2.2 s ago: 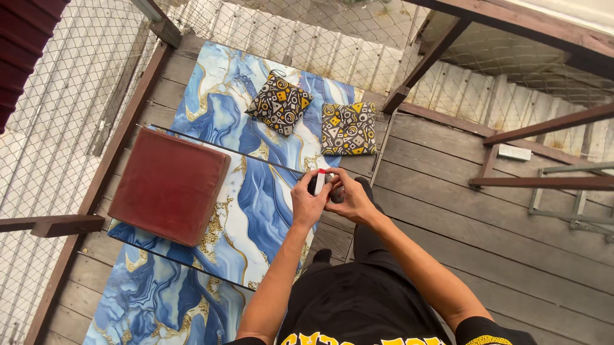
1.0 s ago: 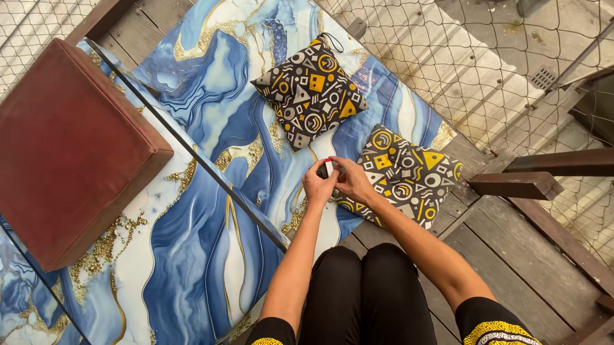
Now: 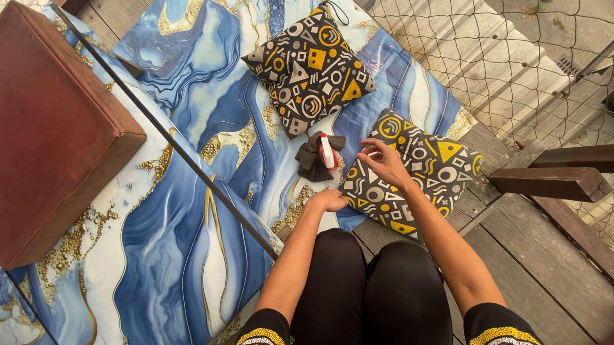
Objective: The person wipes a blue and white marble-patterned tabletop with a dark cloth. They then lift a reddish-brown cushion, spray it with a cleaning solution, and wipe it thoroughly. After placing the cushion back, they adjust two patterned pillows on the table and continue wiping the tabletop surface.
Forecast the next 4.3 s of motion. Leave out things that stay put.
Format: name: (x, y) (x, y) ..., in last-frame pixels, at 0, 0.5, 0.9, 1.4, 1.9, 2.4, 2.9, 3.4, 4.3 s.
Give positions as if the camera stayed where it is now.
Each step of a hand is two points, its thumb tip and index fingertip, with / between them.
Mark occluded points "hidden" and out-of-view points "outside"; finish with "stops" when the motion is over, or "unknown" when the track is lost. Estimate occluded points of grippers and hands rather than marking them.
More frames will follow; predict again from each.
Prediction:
flat black and yellow patterned pillow: (413, 174) (415, 182) (426, 184) (470, 119) (256, 122) (191, 221) (184, 219) (185, 228) (185, 228)
plump black and yellow patterned pillow: (309, 71) (309, 71) (309, 71) (309, 71) (309, 71) (309, 71) (309, 71) (309, 71) (292, 78)
left hand: (358, 198)/(345, 191) (405, 169)/(381, 133) (421, 160)/(405, 135) (388, 117)/(390, 91) (148, 179)/(155, 165) (131, 263)/(109, 260) (229, 171)/(212, 157) (304, 109)/(299, 90) (279, 100)/(281, 90)
right hand: (343, 147)/(346, 128) (439, 180)/(480, 180) (462, 173)/(457, 172) (541, 123)/(533, 115) (314, 90)/(306, 71) (186, 189)/(185, 177) (252, 151)/(248, 144) (308, 116)/(302, 91) (318, 56)/(306, 82)

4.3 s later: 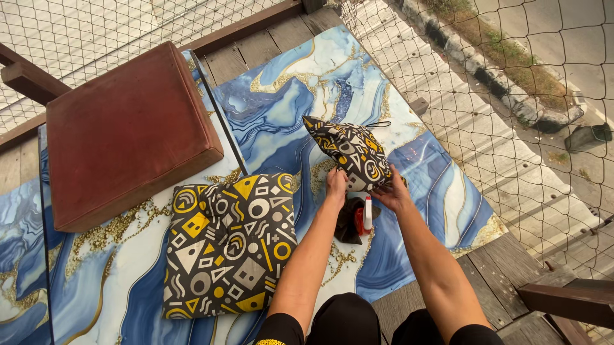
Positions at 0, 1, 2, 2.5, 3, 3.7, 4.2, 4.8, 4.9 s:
flat black and yellow patterned pillow: (230, 245) (230, 245) (219, 318) outside hidden hidden hidden hidden hidden
plump black and yellow patterned pillow: (351, 151) (236, 238) (225, 232) (167, 287) outside outside (84, 86) (106, 103) (108, 110)
left hand: (352, 164)/(355, 157) (168, 248)/(176, 231) (140, 218)/(117, 214) outside outside outside outside (62, 81)/(25, 79) (71, 84)/(35, 79)
right hand: (393, 141)/(371, 157) (262, 244)/(265, 210) (208, 227)/(241, 186) (161, 294)/(200, 211) outside outside outside/(49, 8) (55, 54)/(93, 41) (65, 57)/(105, 39)

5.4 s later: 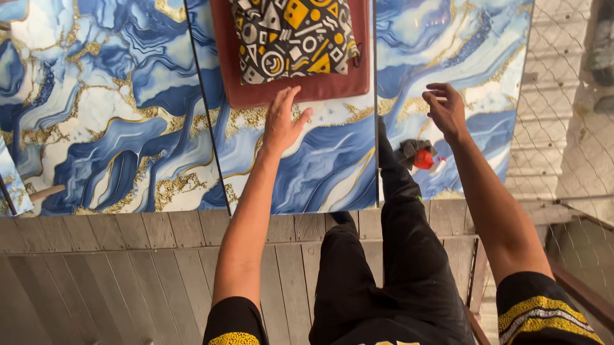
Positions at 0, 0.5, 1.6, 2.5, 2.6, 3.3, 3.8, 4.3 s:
red spray bottle with white nozzle: (425, 160) (425, 160) (429, 155) (426, 141) (431, 146) (540, 301) outside outside
dark gray cloth: (411, 151) (411, 151) (418, 146) (427, 151) (442, 154) (570, 289) outside outside
left hand: (317, 102)/(303, 74) (424, 154)/(423, 135) (466, 169)/(467, 156) (461, 159)/(462, 140) (463, 166)/(463, 149) outside outside outside
right hand: (414, 79)/(419, 70) (476, 158)/(475, 152) (425, 170)/(450, 152) (446, 160)/(445, 152) (463, 160)/(463, 153) outside outside outside

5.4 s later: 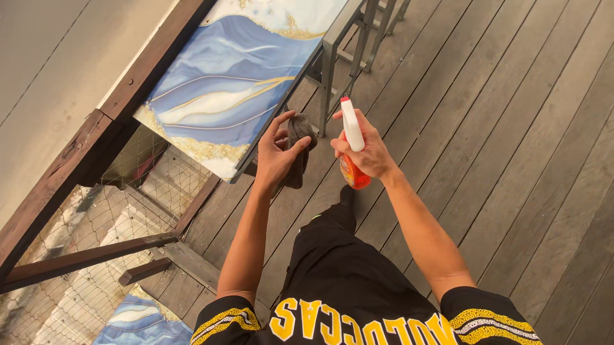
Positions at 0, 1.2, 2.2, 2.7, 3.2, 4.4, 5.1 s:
red spray bottle with white nozzle: (353, 151) (369, 42) (267, 104) (218, 130) (218, 132) (196, 133) (196, 144)
dark gray cloth: (298, 146) (320, 94) (235, 116) (223, 104) (229, 99) (226, 87) (227, 85)
left hand: (306, 141)/(295, 114) (312, 95)/(307, 89) (289, 119)/(242, 112) (247, 136)/(218, 117) (249, 141)/(215, 118) (225, 128)/(193, 121) (223, 130)/(195, 137)
right hand: (336, 144)/(336, 122) (348, 50)/(342, 42) (238, 101)/(232, 91) (217, 85)/(199, 84) (228, 88)/(223, 89) (234, 69)/(217, 56) (234, 107)/(213, 94)

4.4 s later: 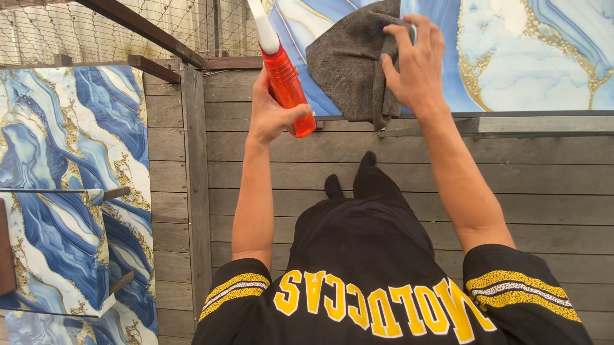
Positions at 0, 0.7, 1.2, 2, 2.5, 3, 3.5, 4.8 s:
red spray bottle with white nozzle: (284, 81) (275, 83) (238, 78) (232, 54) (228, 51) (221, 62) (231, 54) (225, 76)
dark gray cloth: (357, 65) (364, 50) outside (324, 15) (325, 50) (320, 10) (308, 8) (383, 21)
left hand: (310, 108)/(294, 66) (308, 100)/(282, 75) (271, 96)/(247, 68) (257, 79)/(243, 46) (252, 76)/(238, 44) (247, 86)/(232, 56) (254, 81)/(241, 48) (233, 82)/(233, 67)
right hand: (383, 59)/(387, 31) (345, 76)/(344, 42) (305, 2)/outside (310, 20)/outside (328, 60)/(334, 30) (282, 3)/outside (274, 19)/outside outside

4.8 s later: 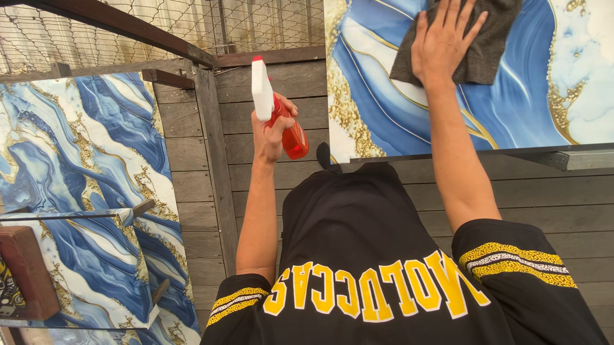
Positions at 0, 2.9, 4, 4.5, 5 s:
red spray bottle with white nozzle: (278, 113) (285, 139) (307, 196) stops
dark gray cloth: (459, 38) (363, 59) (353, 127) (350, 116) (382, 76)
left hand: (288, 119)/(286, 102) (295, 131)/(296, 110) (311, 185)/(303, 166) stops
right hand: (416, 10)/outside (322, 60)/(320, 30) (356, 170)/(331, 159) (336, 150)/(326, 132) (343, 96)/(332, 75)

